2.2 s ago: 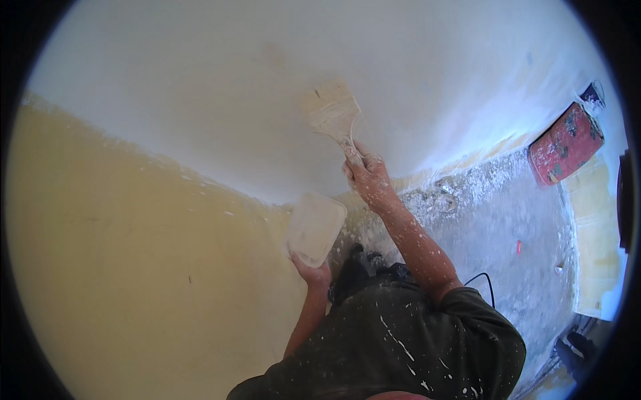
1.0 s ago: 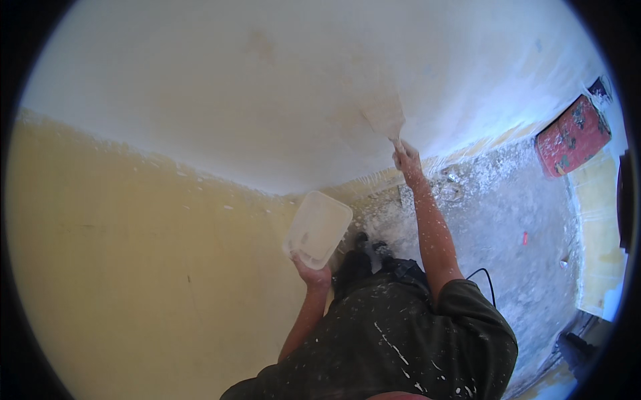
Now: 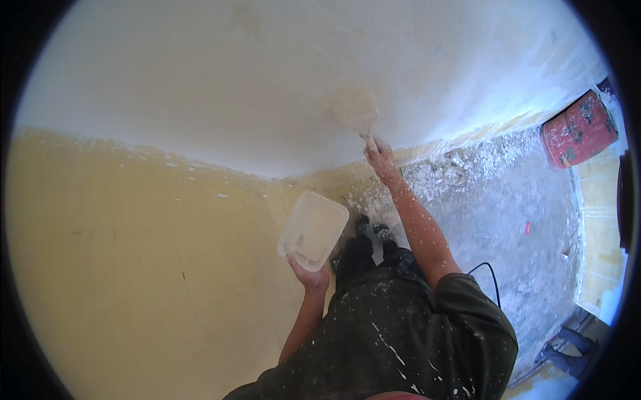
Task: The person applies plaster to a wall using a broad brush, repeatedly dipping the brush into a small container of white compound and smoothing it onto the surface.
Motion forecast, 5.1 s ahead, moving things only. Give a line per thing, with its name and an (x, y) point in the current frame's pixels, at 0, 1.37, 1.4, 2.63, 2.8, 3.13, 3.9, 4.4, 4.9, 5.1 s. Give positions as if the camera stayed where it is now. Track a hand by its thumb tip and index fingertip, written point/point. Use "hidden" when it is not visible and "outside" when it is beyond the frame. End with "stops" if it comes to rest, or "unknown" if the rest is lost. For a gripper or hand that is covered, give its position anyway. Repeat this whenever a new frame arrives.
wide paint brush: (357, 113) (399, 138) (394, 128) (324, 68) (344, 128) (337, 142) (348, 161) (295, 86) (320, 115) (324, 87)
white rectangular plastic container: (312, 231) (324, 218) (323, 218) (319, 222) (318, 226) (316, 225) (321, 218) (317, 220) (309, 221) (303, 217)
left hand: (288, 255)/(288, 237) (294, 242)/(297, 223) (294, 244)/(296, 224) (294, 252)/(294, 234) (294, 255)/(294, 238) (294, 254)/(293, 239) (299, 248)/(299, 233) (299, 251)/(297, 236) (300, 250)/(293, 239) (290, 251)/(287, 237)
right hand: (367, 148)/(366, 136) (395, 154)/(394, 154) (392, 145)/(390, 147) (338, 123)/(331, 119) (353, 168)/(348, 150) (340, 157)/(340, 159) (348, 170)/(344, 165) (309, 123)/(304, 124) (338, 132)/(331, 125) (335, 125)/(327, 115)

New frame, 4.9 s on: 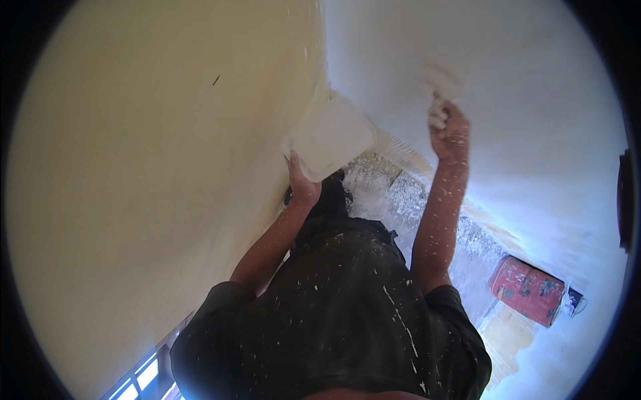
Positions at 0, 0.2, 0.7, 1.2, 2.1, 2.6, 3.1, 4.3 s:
wide paint brush: (441, 83) (485, 80) (450, 90) (430, 101) (400, 149) (398, 146) (400, 147) (495, 75)
white rectangular plastic container: (330, 137) (330, 129) (330, 120) (344, 116) (370, 129) (372, 135) (376, 146) (349, 136)
left hand: (297, 154)/(298, 137) (290, 146)/(295, 131) (289, 132)/(297, 117) (302, 122)/(309, 108) (332, 130)/(333, 116) (337, 136)/(339, 119) (342, 144)/(345, 123) (312, 136)/(316, 123)
right hand: (440, 108)/(437, 97) (460, 107)/(457, 93) (445, 107)/(436, 100) (425, 111)/(416, 106) (410, 184)/(400, 169) (408, 176)/(397, 168) (410, 183)/(402, 170) (465, 113)/(492, 102)

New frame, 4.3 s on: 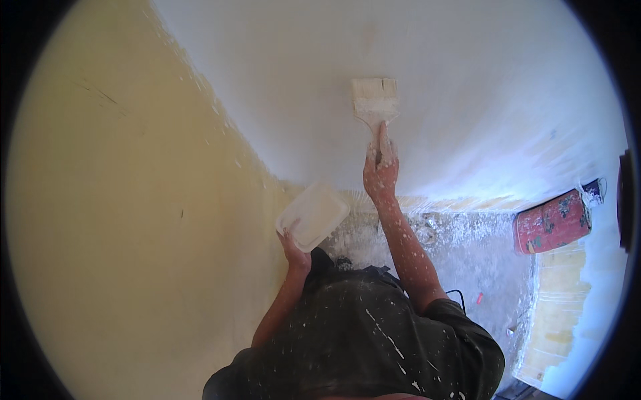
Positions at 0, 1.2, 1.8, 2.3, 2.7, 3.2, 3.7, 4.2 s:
wide paint brush: (376, 105) (373, 111) (409, 71) (389, 132) (388, 133) (397, 85) (376, 179) (391, 100)
white rectangular plastic container: (312, 215) (315, 205) (320, 200) (320, 197) (317, 197) (311, 204) (316, 204) (316, 203)
left hand: (286, 229)/(285, 218) (286, 219)/(285, 206) (291, 213)/(291, 202) (289, 210)/(289, 197) (286, 210)/(288, 198) (280, 220)/(281, 207) (281, 220)/(285, 207) (282, 217)/(285, 203)
right hand: (373, 148)/(386, 125) (370, 155)/(370, 144) (411, 117)/(396, 115) (390, 158)/(386, 152) (388, 161)/(384, 155) (403, 120)/(396, 121) (375, 186)/(374, 188) (392, 140)/(389, 131)

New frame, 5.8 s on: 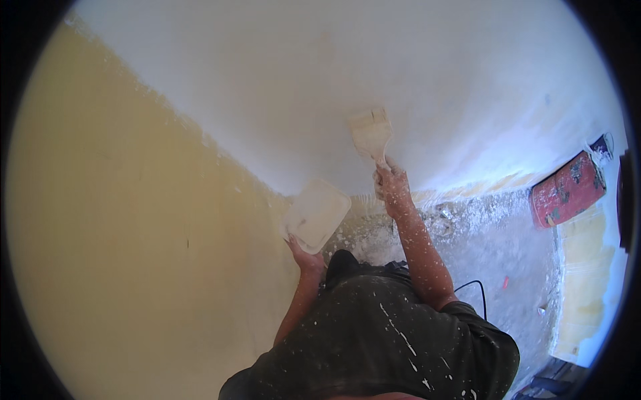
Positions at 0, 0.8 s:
wide paint brush: (372, 135) (376, 192)
right hand: (379, 160)/(374, 158) (370, 194)/(368, 196)

